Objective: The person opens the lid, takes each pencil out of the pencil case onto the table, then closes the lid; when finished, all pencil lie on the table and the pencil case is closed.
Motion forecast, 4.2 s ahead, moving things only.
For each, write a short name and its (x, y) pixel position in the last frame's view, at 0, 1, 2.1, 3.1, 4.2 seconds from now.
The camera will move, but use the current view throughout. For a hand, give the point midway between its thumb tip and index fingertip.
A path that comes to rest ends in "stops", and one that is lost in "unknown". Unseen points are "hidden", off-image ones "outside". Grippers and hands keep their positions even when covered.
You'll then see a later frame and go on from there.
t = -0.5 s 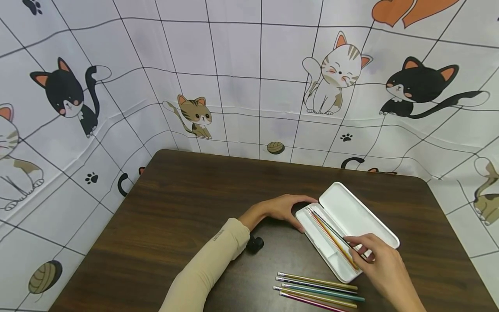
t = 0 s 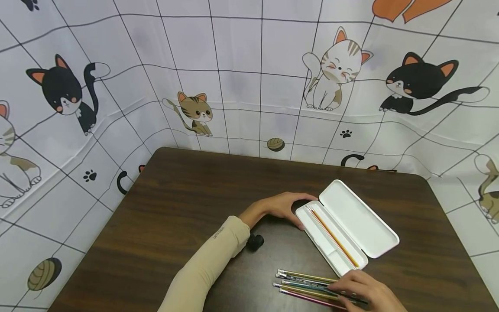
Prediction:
black pencil: (324, 289) outside outside stops
yellow pencil: (336, 237) (336, 237) (336, 237) (344, 241) (353, 237)
right hand: (331, 293) outside (357, 248) (351, 254) (359, 251)

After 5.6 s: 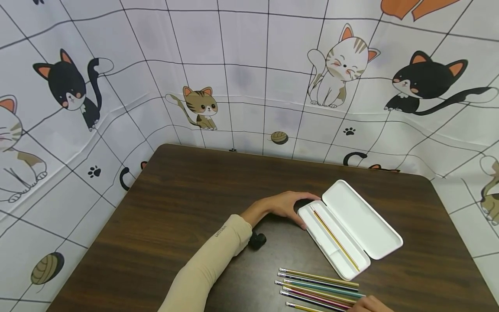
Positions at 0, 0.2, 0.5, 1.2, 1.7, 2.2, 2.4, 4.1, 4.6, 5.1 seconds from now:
red pencil: (335, 239) (335, 239) (335, 239) (335, 239) (335, 239) (335, 235) (337, 235) hidden (308, 307) (302, 306)

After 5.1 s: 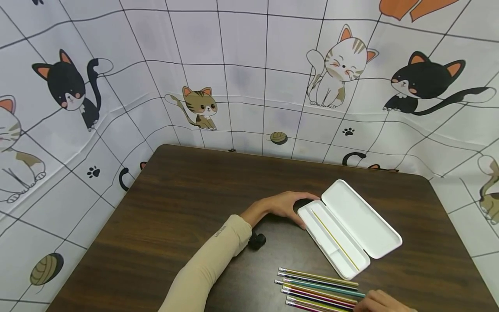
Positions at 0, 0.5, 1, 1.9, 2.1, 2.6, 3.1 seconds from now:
yellow pencil: (336, 240) (336, 240) (336, 240) (334, 233) (334, 233) (334, 236) (338, 229)
right hand: (349, 310) (370, 234) (346, 239) (343, 246) (342, 247) (340, 246) (346, 241)

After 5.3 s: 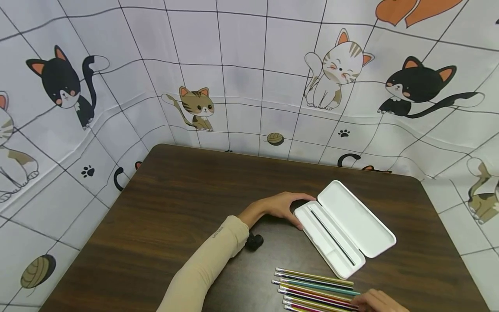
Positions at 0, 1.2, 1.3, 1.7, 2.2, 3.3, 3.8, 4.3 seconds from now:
black pencil: (333, 237) (333, 237) (331, 234) (329, 236) (332, 234) (308, 286) (298, 297) (289, 306)

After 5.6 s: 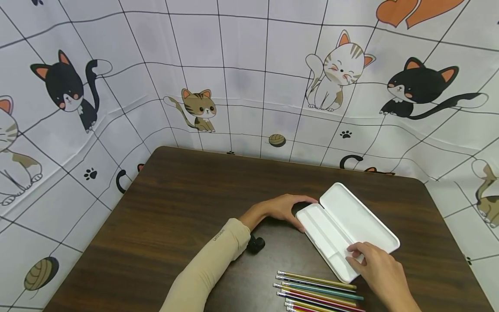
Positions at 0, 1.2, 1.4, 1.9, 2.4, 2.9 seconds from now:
white hinged pencil case: (346, 232) (345, 232) (344, 232) (332, 239) (332, 238) hidden
right hand: (345, 255) (385, 231) (382, 233) (342, 256) (329, 267) unknown

